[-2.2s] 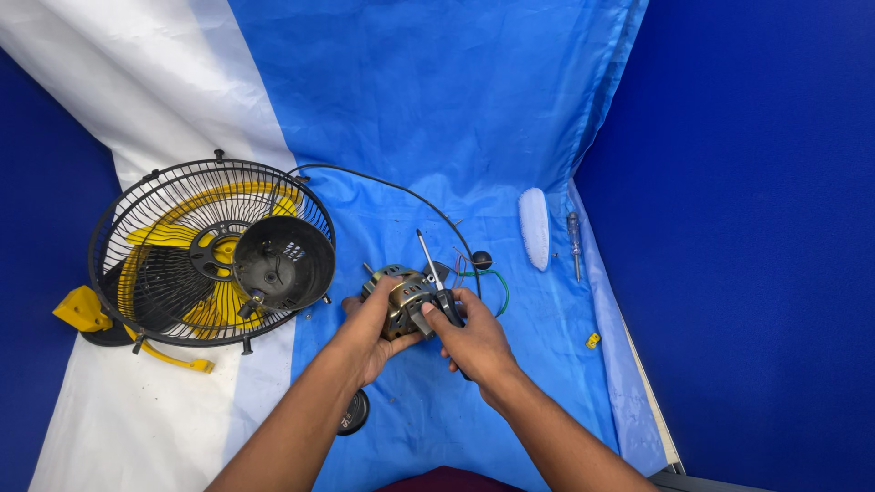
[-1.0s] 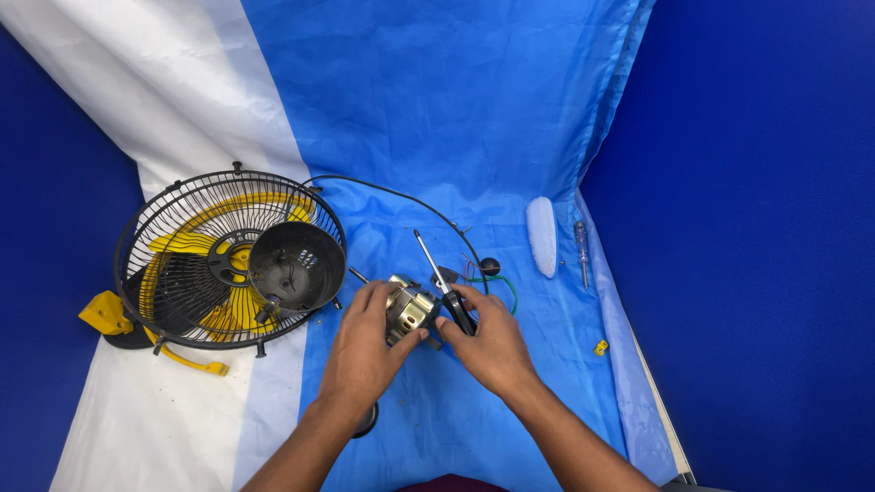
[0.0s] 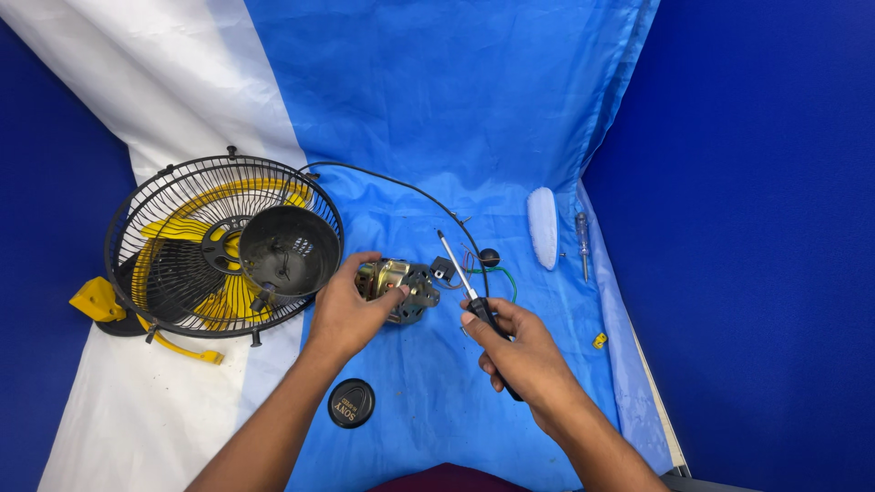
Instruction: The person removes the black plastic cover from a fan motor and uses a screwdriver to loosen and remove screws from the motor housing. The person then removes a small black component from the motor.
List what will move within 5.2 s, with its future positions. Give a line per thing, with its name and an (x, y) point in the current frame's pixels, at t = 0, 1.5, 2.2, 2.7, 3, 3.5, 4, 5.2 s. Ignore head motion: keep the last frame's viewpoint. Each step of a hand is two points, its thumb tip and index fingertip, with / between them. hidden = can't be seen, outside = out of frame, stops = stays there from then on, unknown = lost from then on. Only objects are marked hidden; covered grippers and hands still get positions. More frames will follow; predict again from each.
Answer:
metal fan motor: (396, 290) (412, 156) (412, 197) (378, 211) (376, 210) (386, 217) (388, 227) (415, 285)
black-handled screwdriver: (477, 306) (498, 165) (473, 220) (465, 237) (452, 244) (457, 245) (468, 266) (475, 320)
left hand: (405, 290)/(378, 255) (388, 155)/(372, 125) (406, 194)/(365, 172) (388, 220)/(337, 186) (387, 223)/(340, 184) (394, 230)/(349, 188) (403, 246)/(363, 198) (421, 296)/(409, 251)
right hand: (462, 317)/(461, 313) (455, 184)/(467, 173) (446, 231)/(451, 230) (460, 260)/(461, 228) (451, 268)/(449, 235) (455, 266)/(452, 237) (466, 276)/(463, 277) (482, 355)/(479, 316)

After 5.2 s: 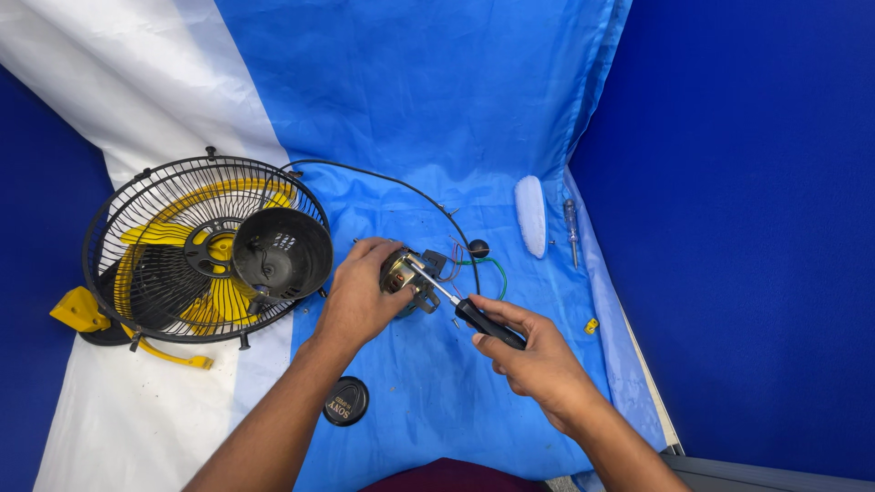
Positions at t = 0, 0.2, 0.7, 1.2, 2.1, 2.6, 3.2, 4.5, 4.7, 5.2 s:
right hand: (473, 342)/(469, 306) (481, 321)/(466, 318) (473, 326)/(470, 307) (502, 305)/(490, 329) (478, 329)/(475, 292) (478, 328)/(468, 306) (483, 316)/(472, 329) (476, 321)/(478, 327) (479, 317)/(466, 339) (483, 317)/(472, 338)

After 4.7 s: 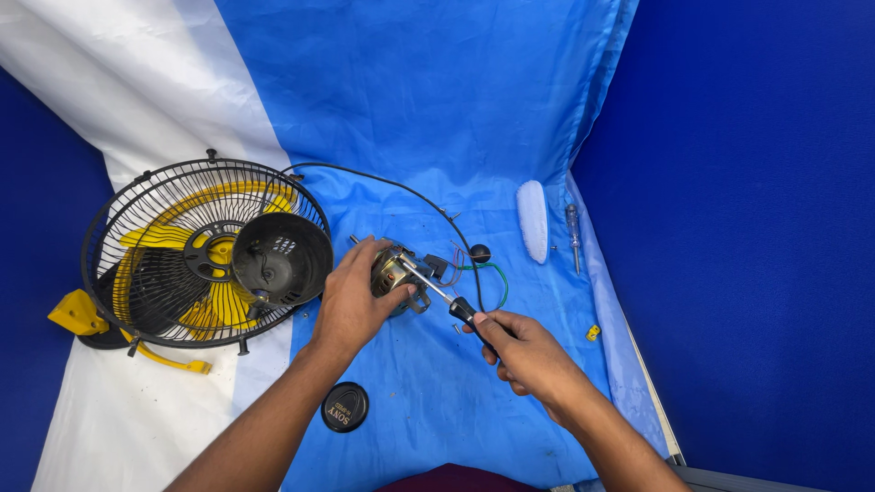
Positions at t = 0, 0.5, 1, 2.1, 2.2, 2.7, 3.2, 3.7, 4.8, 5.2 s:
right hand: (477, 317)/(464, 339) (481, 317)/(470, 338) (477, 320)/(479, 319) (480, 309)/(475, 327) (480, 317)/(474, 333) (474, 312)/(476, 306) (469, 321)/(472, 296) (469, 319)/(468, 306) (460, 325)/(468, 300) (469, 320)/(463, 309)

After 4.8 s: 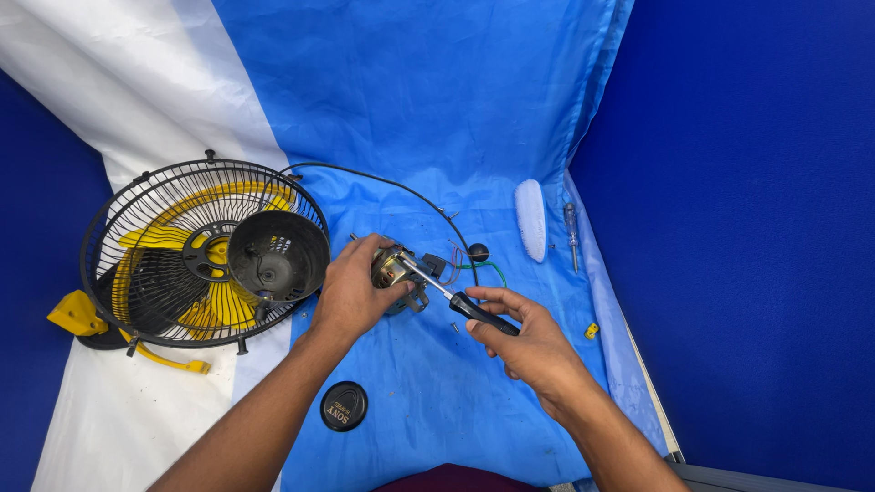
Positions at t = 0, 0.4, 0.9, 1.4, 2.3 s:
right hand: (461, 324)/(469, 299) (470, 319)/(465, 308) (474, 310)/(461, 335) (461, 321)/(459, 322) (484, 304)/(453, 334)

